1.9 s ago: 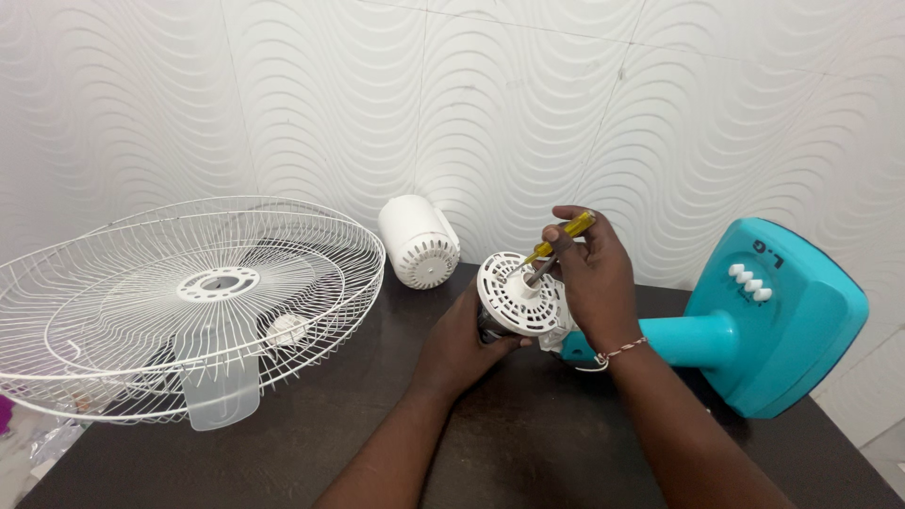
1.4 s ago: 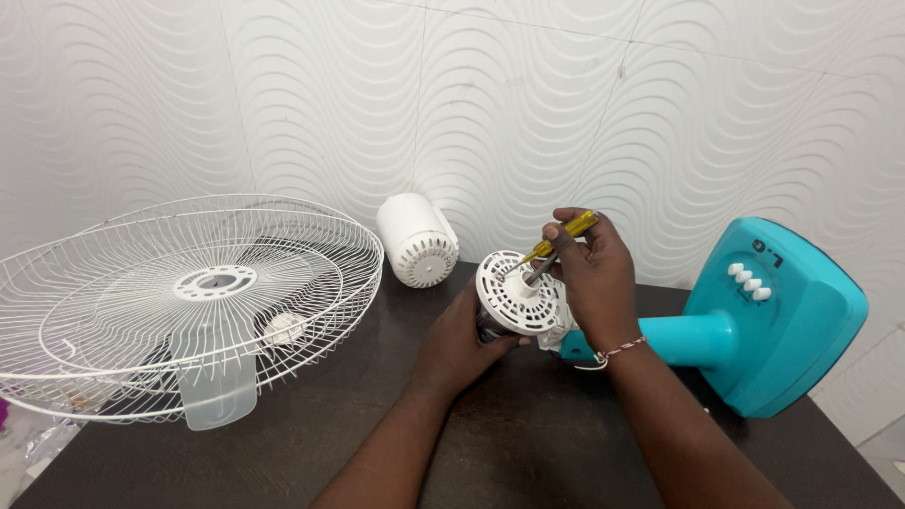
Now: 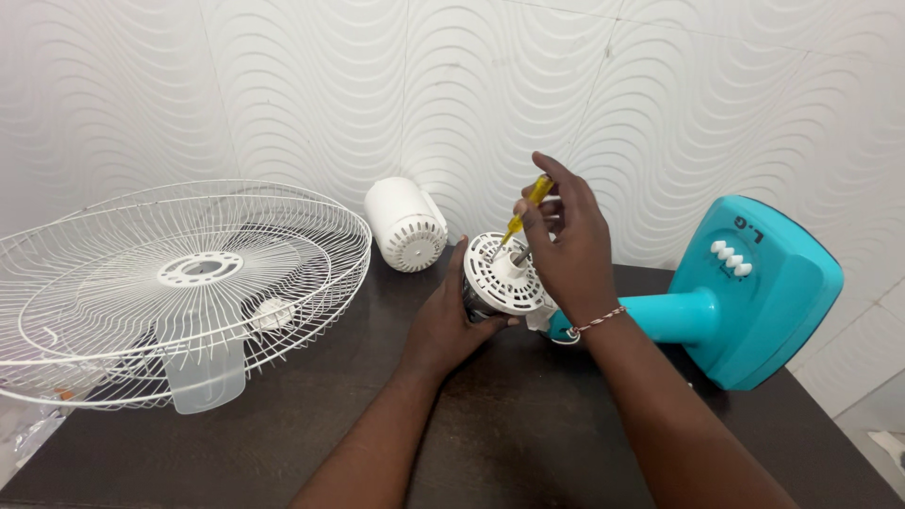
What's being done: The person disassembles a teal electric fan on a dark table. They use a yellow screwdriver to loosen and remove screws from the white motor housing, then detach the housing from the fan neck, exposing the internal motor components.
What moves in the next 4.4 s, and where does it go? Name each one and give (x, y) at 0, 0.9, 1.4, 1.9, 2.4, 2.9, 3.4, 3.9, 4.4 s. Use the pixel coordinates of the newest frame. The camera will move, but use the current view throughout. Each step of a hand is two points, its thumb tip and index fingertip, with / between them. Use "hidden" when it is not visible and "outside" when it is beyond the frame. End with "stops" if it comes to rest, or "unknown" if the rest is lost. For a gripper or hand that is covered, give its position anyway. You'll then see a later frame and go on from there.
yellow screwdriver: (525, 211) (525, 219) (530, 219) (530, 219) (532, 218) (546, 225) (535, 221) (536, 221) (522, 214)
right hand: (517, 207)/(540, 159) (512, 206)/(530, 172) (517, 217)/(548, 164) (511, 219)/(551, 170) (526, 211)/(553, 174) (542, 213)/(566, 188) (527, 203)/(550, 177) (534, 205)/(554, 171) (517, 210)/(540, 171)

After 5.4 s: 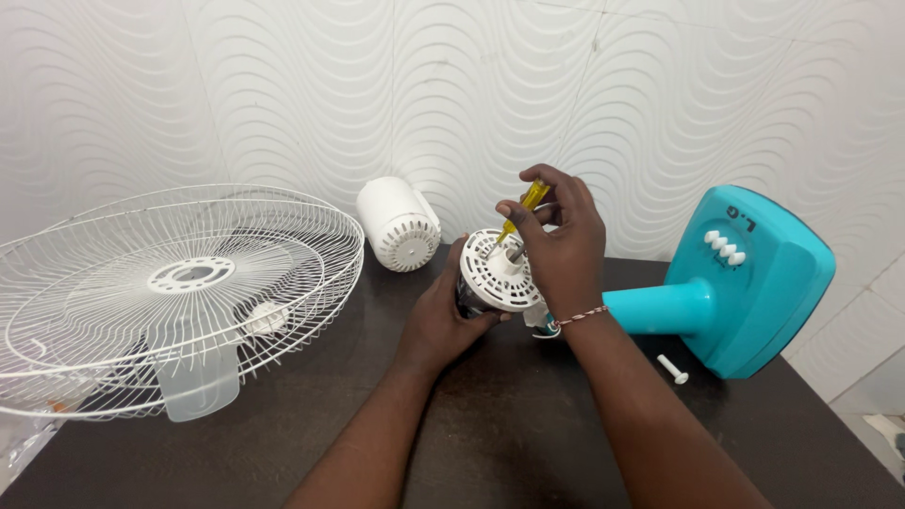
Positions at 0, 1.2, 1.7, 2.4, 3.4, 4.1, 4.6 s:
yellow screwdriver: (520, 212) (526, 215) (518, 211) (519, 212) (557, 232) (613, 370) (597, 373)
left hand: (507, 316)/(460, 230) (506, 318)/(463, 235) (505, 316)/(463, 234) (506, 317)/(466, 237) (502, 318)/(464, 235) (504, 316)/(465, 236) (493, 317)/(468, 256)
right hand: (499, 206)/(524, 176) (533, 205)/(539, 163) (521, 203)/(522, 166) (523, 192)/(524, 164) (574, 226)/(590, 208) (609, 388)/(624, 373) (592, 379)/(608, 366)

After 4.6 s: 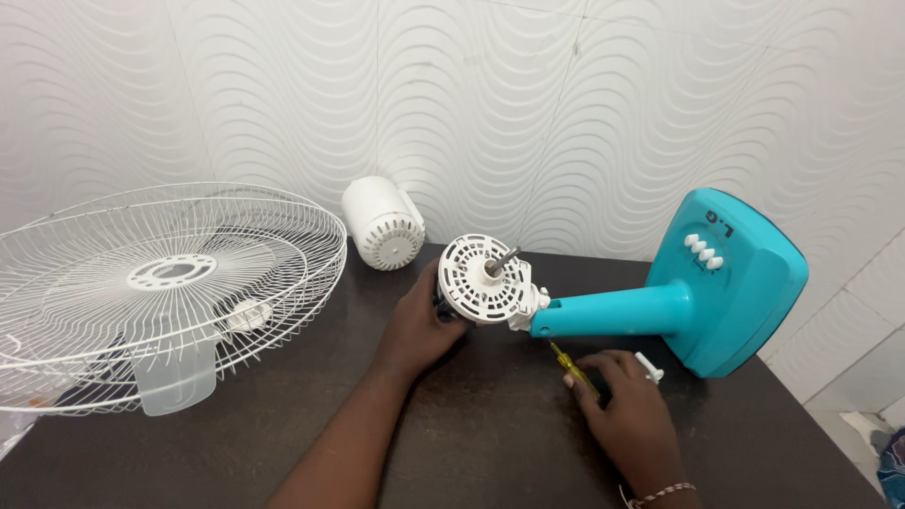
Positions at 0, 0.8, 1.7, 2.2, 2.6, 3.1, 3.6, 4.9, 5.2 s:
teal fan body with motor: (629, 311) (622, 309) (620, 294) (622, 294) (628, 293) (626, 294) stops
left hand: (473, 317)/(450, 257) (470, 328)/(444, 270) (465, 330)/(453, 270) (440, 334)/(433, 281) (474, 327)/(452, 282) (436, 307)/(437, 276) (533, 278)/(540, 263) (510, 296)/(494, 292) (512, 289)/(505, 283)
right hand: (570, 380)/(587, 366) (623, 285)/(603, 320) (626, 294)/(611, 302) (629, 295)/(613, 303) (641, 280)/(613, 292) stops

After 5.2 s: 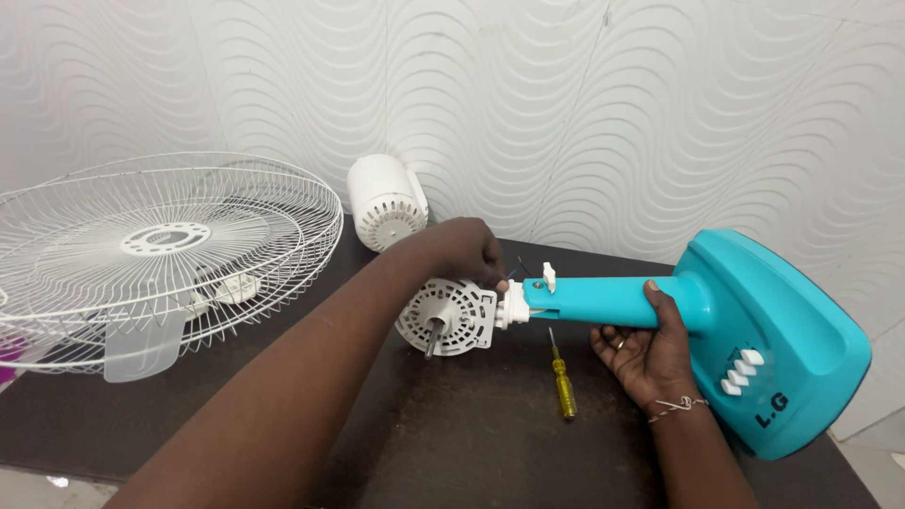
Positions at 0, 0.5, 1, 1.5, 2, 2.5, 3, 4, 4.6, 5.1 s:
left hand: (501, 288)/(495, 281) (508, 291)/(503, 281) (487, 292)/(491, 288) (489, 297)/(492, 291) (499, 288)/(490, 282) (461, 260)/(451, 239) (438, 308)/(424, 269) (396, 266)/(395, 267) (448, 228)/(432, 221) (413, 244)/(405, 179)
right hand: (648, 283)/(622, 301) (648, 284)/(621, 302) (647, 285)/(620, 302) (648, 284)/(621, 302) (648, 284)/(621, 301) (649, 283)/(623, 298) (658, 285)/(627, 303) (577, 322)/(585, 366) (579, 321)/(585, 346) (575, 321)/(582, 342)

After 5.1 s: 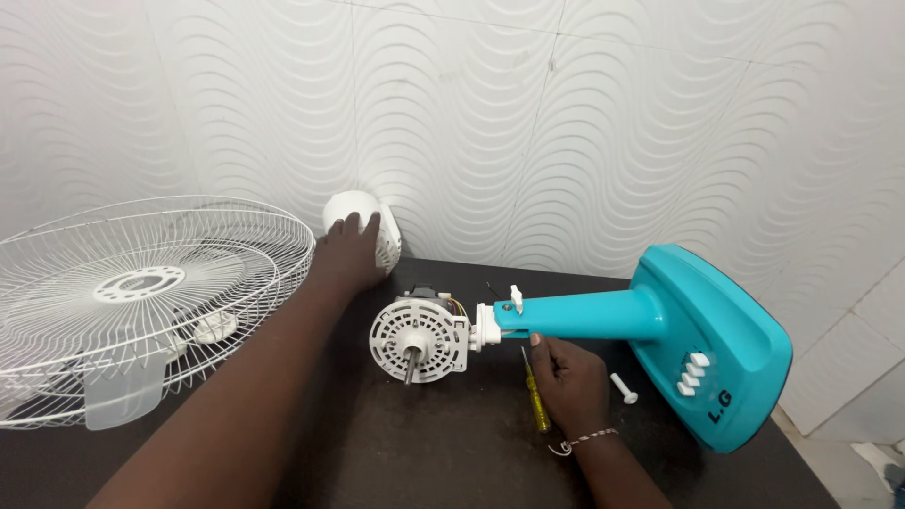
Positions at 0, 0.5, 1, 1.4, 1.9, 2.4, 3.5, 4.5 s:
white plastic motor cover: (362, 235) (359, 258) (364, 263) (355, 267) (361, 271) (360, 270) (350, 268) (341, 271)
left hand: (384, 273)/(373, 213) (395, 265)/(355, 228) (384, 279)/(374, 240) (377, 302)/(351, 252) (371, 324)/(369, 274) (362, 328)/(342, 274) (350, 323)/(331, 269) (355, 295)/(342, 245)
right hand: (533, 337)/(542, 355) (533, 336)/(543, 356) (532, 336)/(544, 359) (534, 336)/(544, 355) (535, 336)/(545, 357) (721, 355)/(820, 354) (638, 396)/(687, 383) (418, 373)/(390, 359)

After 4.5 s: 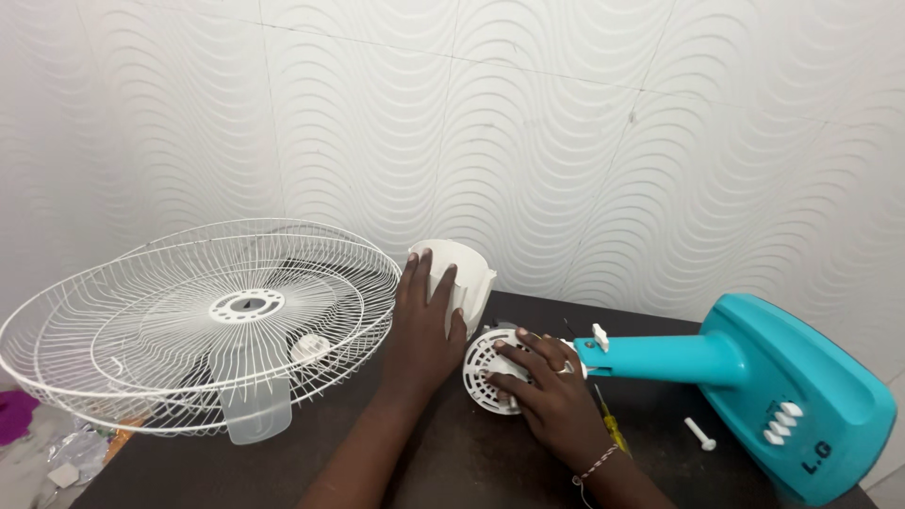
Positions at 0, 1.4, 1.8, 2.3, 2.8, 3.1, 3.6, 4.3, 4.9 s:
teal fan body with motor: (666, 358) (690, 318) (679, 316) (661, 319) (649, 323) stops
white plastic motor cover: (450, 290) (479, 313) (479, 315) (500, 330) (493, 334) (487, 336) stops
left hand: (457, 312)/(449, 265) (504, 335)/(463, 248) (506, 336)/(452, 245) (535, 346)/(455, 248) (533, 347)/(457, 262) (525, 340)/(443, 263) (526, 342)/(437, 264) (525, 345)/(441, 266) (524, 353)/(447, 265)
right hand: (514, 391)/(490, 376) (593, 212)/(571, 225) (579, 207)/(558, 224) (545, 228)/(529, 246) (505, 262)/(497, 277) (501, 272)/(492, 287) (501, 265)/(493, 279) (497, 266)/(489, 282) (497, 263)/(489, 267)

